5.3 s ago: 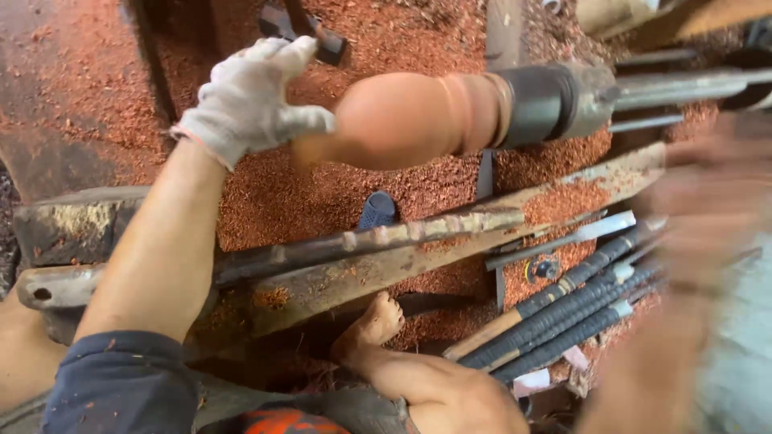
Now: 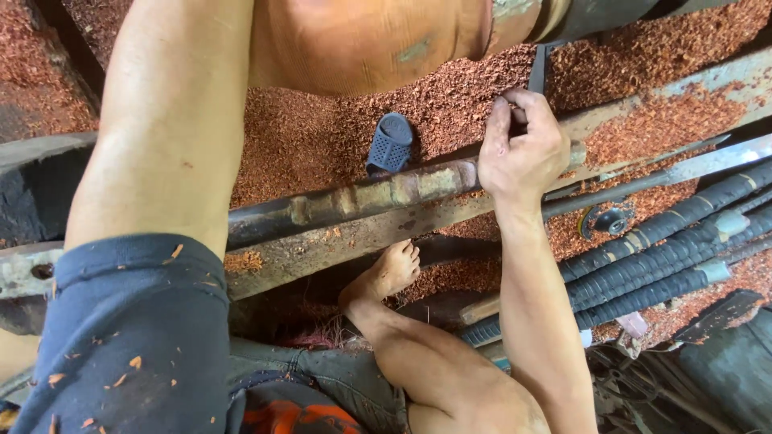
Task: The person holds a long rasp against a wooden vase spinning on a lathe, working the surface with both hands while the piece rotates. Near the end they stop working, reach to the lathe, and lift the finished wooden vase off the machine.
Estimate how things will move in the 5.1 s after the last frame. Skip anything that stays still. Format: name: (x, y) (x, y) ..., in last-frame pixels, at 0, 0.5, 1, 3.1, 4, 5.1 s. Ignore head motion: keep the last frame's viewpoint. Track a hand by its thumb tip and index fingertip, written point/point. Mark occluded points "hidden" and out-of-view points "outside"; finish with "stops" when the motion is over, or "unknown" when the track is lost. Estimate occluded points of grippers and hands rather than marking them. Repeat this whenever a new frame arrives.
turned wooden vase: hidden hidden (368, 34) (377, 17) (377, 22) (369, 19)

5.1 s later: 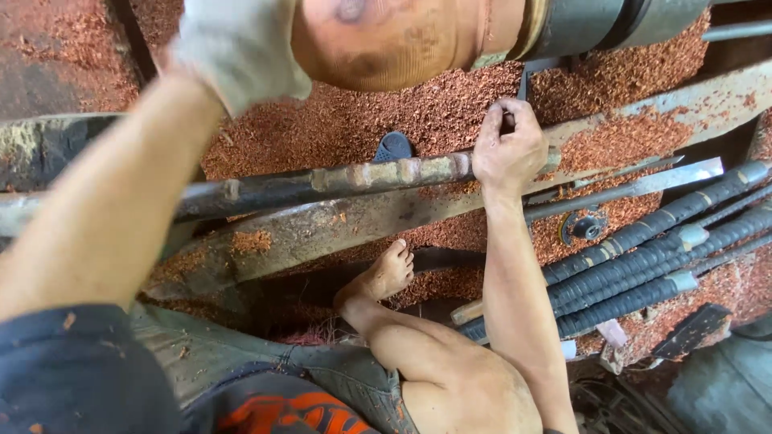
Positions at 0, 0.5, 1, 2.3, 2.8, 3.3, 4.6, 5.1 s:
turned wooden vase: (386, 39) (391, 35) (373, 29) (362, 29) (358, 28) (361, 31) (358, 24) (345, 34)
left hand: (305, 85)/(286, 14) (286, 60)/outside (259, 12)/(239, 2) (246, 5)/(255, 6) (253, 55)/outside (241, 1)/(250, 6) outside/(232, 15) (229, 11)/outside

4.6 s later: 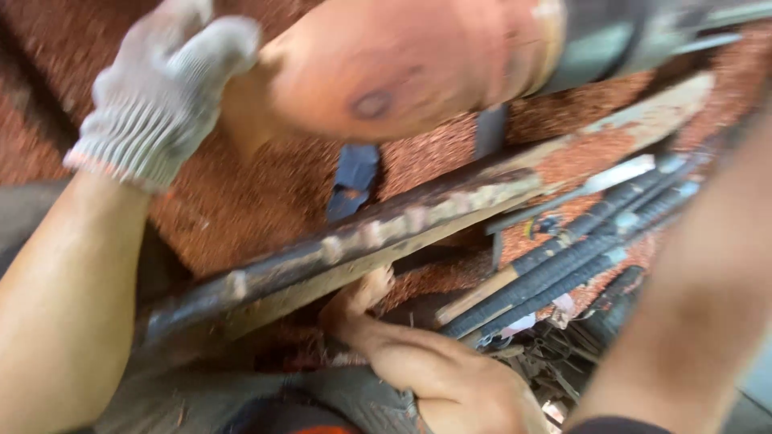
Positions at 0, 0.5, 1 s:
turned wooden vase: (384, 70) (369, 79) (371, 90)
left hand: (239, 46)/(224, 52) (239, 62)/(203, 4) (227, 24)/outside

